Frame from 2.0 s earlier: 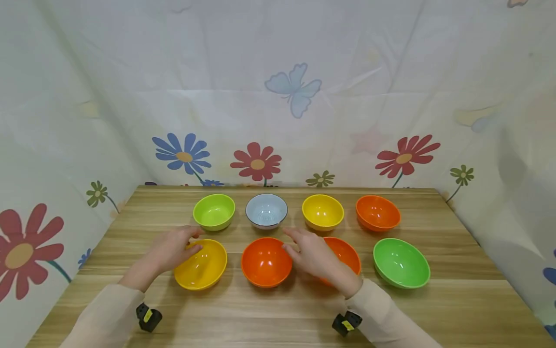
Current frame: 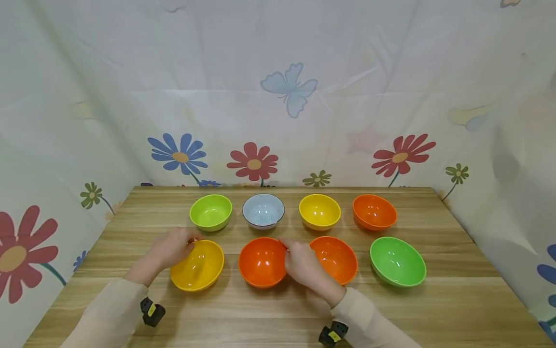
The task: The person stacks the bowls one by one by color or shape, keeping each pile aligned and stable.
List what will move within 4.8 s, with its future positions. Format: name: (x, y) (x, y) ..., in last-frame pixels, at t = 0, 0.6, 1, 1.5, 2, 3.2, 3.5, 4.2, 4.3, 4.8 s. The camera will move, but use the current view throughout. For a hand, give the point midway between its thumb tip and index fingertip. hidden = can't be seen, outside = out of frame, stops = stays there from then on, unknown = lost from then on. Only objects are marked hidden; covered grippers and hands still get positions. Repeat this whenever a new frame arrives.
yellow plastic bowl: (197, 266) (197, 265) (197, 266) (196, 259) (207, 250) (245, 246) (254, 251) (260, 257) stops
left hand: (205, 242) (204, 242) (202, 241) (200, 235) (210, 226) (248, 222) (256, 226) (262, 231) stops

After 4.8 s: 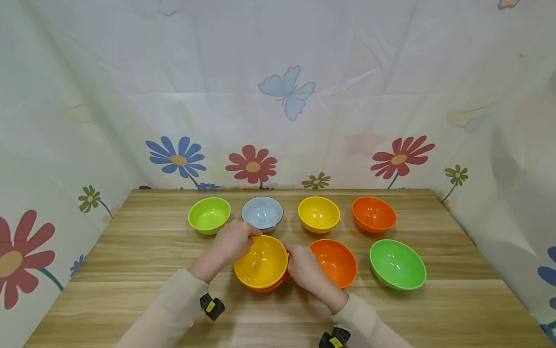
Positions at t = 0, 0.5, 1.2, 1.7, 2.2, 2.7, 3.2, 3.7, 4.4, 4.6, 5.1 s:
left hand: (262, 236) (264, 238) (264, 238) (264, 238) (264, 238) (264, 238) (253, 240) (245, 245) (248, 249) stops

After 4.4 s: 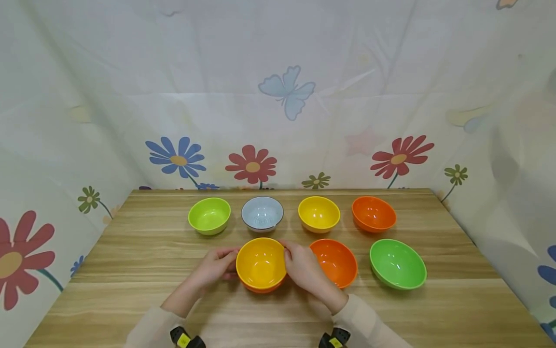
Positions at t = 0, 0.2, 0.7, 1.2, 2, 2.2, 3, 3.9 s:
right hand: (284, 243) (285, 244) (285, 243) (285, 243) (282, 243) (281, 242) (284, 245) (313, 237)

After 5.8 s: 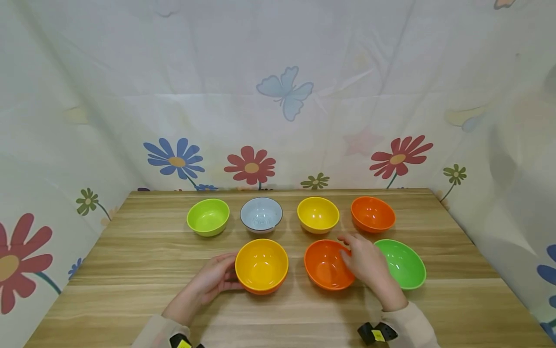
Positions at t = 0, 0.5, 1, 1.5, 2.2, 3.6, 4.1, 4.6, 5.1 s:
orange plastic bowl: (330, 265) (330, 265) (330, 265) (331, 265) (330, 264) (315, 249) (306, 244) (294, 240) (278, 244)
right hand: (341, 242) (344, 243) (346, 244) (347, 245) (348, 244) (331, 227) (322, 221) (311, 217) (296, 221)

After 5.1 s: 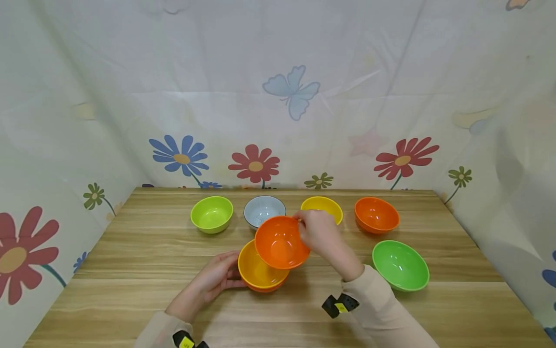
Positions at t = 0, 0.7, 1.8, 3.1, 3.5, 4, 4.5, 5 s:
orange plastic bowl: (282, 243) (271, 252) (264, 258) stops
right hand: (300, 221) (289, 229) (282, 234) (281, 235) (281, 236) (280, 235) (282, 235) (290, 237)

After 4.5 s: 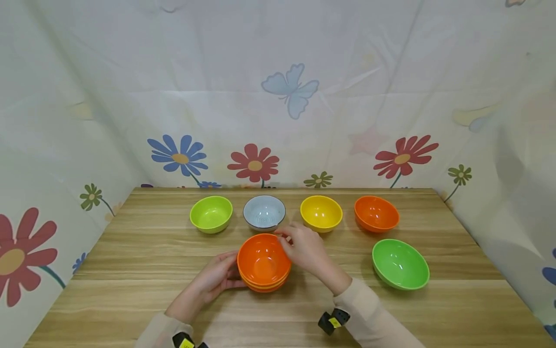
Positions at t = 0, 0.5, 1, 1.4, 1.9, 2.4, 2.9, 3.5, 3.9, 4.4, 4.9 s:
right hand: (282, 235) (290, 237) (299, 240) (314, 244) (333, 245) (354, 239) (372, 237) (390, 236) (398, 236) (404, 241) (410, 247)

